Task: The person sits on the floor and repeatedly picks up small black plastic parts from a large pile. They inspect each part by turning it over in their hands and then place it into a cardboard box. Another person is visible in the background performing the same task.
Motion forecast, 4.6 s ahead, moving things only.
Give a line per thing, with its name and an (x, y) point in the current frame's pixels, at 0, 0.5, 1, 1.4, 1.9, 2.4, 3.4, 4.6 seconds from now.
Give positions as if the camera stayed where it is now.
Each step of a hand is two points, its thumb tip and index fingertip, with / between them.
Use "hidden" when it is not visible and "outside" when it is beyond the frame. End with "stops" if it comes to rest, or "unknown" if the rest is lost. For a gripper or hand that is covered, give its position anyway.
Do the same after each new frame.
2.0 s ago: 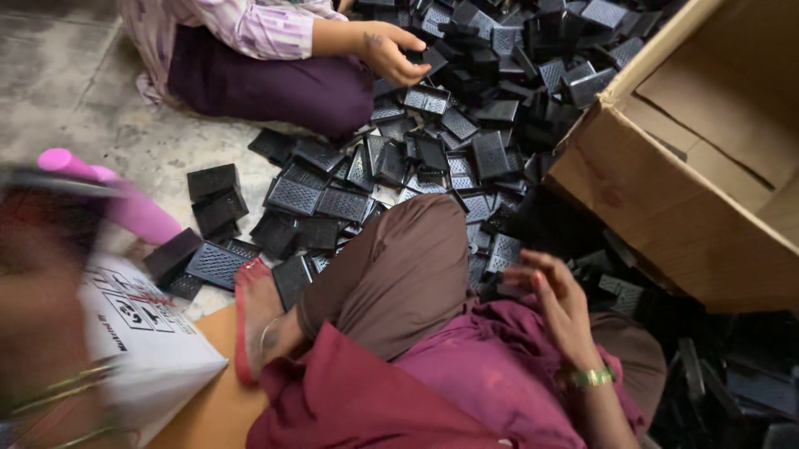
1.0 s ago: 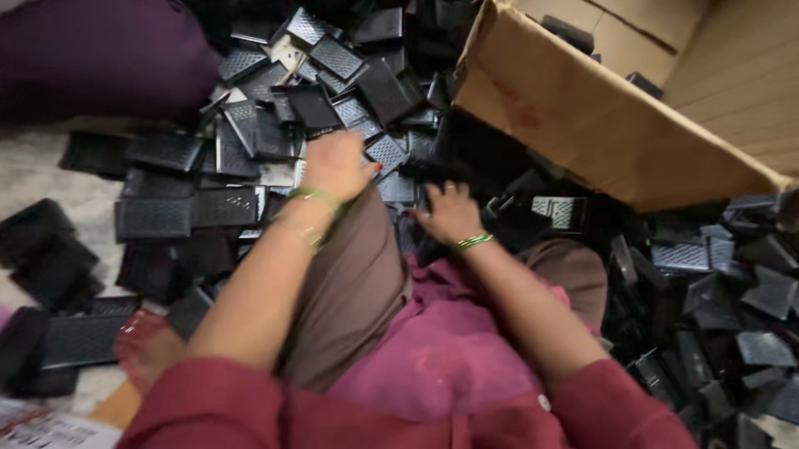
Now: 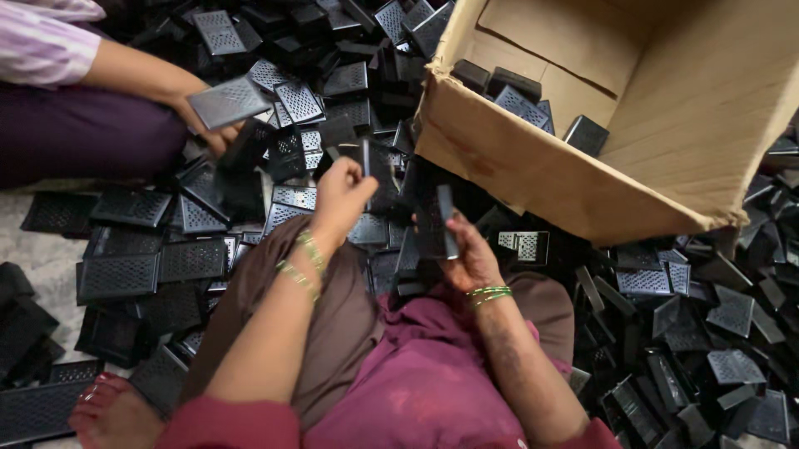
black plastic case half: (375, 172) (383, 244) (402, 267) (369, 262) (373, 265) (375, 264) (336, 271) hidden
black plastic case half: (437, 224) (401, 225) (426, 223) (385, 267) (386, 270) (386, 267) (343, 270) hidden
left hand: (373, 179)/(365, 180) (391, 244)/(373, 213) (422, 288)/(391, 225) (365, 265)/(352, 197) (375, 276)/(358, 195) (379, 269)/(359, 195) (279, 213)/(302, 232) (47, 283)/outside
right hand: (451, 222)/(432, 212) (421, 232)/(399, 201) (455, 217)/(423, 199) (395, 291)/(383, 218) (399, 300)/(392, 222) (394, 292)/(392, 223) (365, 311)/(357, 270) (377, 295)/(388, 259)

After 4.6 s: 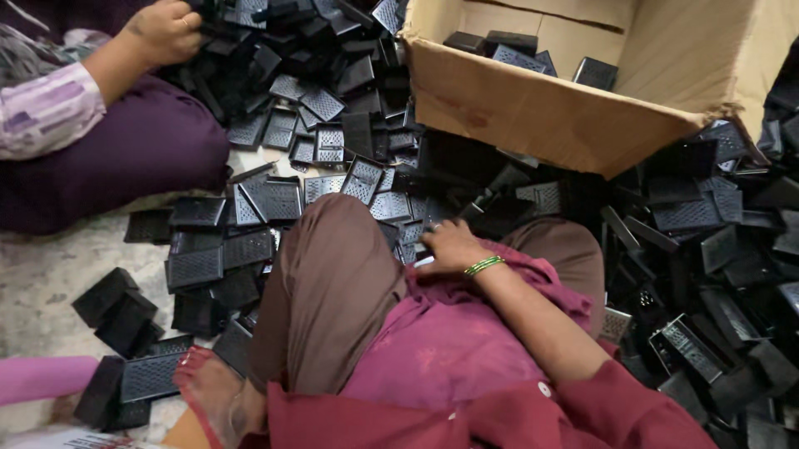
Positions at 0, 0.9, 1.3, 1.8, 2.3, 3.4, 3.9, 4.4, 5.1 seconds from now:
black perforated plastic tray: (362, 180) (378, 182) (345, 182) (313, 287) (357, 270) (340, 269) (349, 251) (353, 250) (353, 267)
small black plastic part: hidden (429, 263) (425, 282) hidden hidden hidden hidden hidden hidden
black plastic lid: hidden hidden hidden hidden hidden (390, 213) (374, 236) (446, 219) hidden
left hand: (146, 280)/(104, 287) (386, 201)/(355, 177) (345, 194)/(309, 163) (280, 253)/(312, 234) (329, 237)/(364, 238) (312, 246)/(341, 235) (336, 232)/(336, 214) (322, 235)/(333, 220) (334, 265)/(350, 246)
right hand: (416, 275)/(423, 241) (439, 266)/(449, 250) (435, 301)/(422, 261) (436, 247)/(417, 210) (414, 261)/(414, 192) (396, 231)/(394, 197) (378, 246)/(374, 215) (445, 217)/(455, 185) (340, 231)/(326, 204)

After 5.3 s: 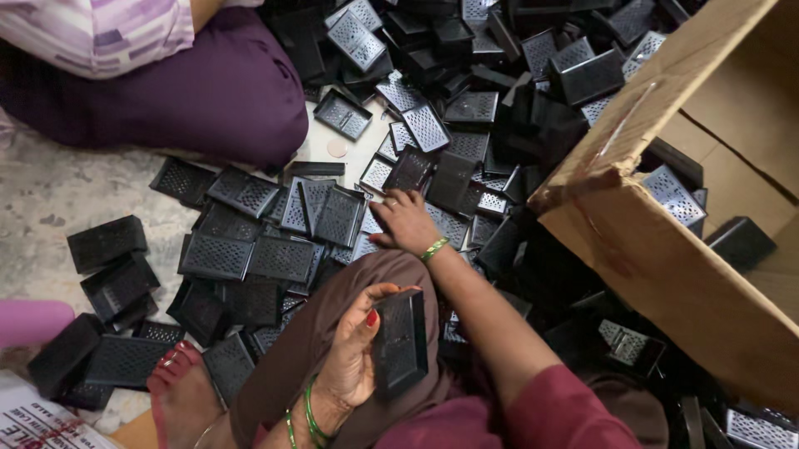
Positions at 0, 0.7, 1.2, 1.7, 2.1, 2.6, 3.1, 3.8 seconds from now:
black perforated plastic tray: (399, 343) (400, 343) (395, 342) (394, 331) (389, 318) (378, 299) (360, 299) (342, 296)
small black plastic part: hidden hidden hidden hidden hidden (709, 412) (659, 416) hidden
left hand: (375, 315)/(392, 290) (376, 312)/(395, 292) (368, 312)/(388, 290) (368, 299)/(388, 280) (362, 284)/(383, 268) (343, 262)/(380, 258) (324, 265)/(364, 263) (305, 264)/(351, 264)
right hand: (371, 240)/(373, 202) (481, 191)/(492, 163) (471, 206)/(469, 161) (473, 198)/(471, 195) (460, 261)/(457, 257) (700, 434)/(733, 425) (631, 402)/(694, 426) (470, 304)/(489, 263)

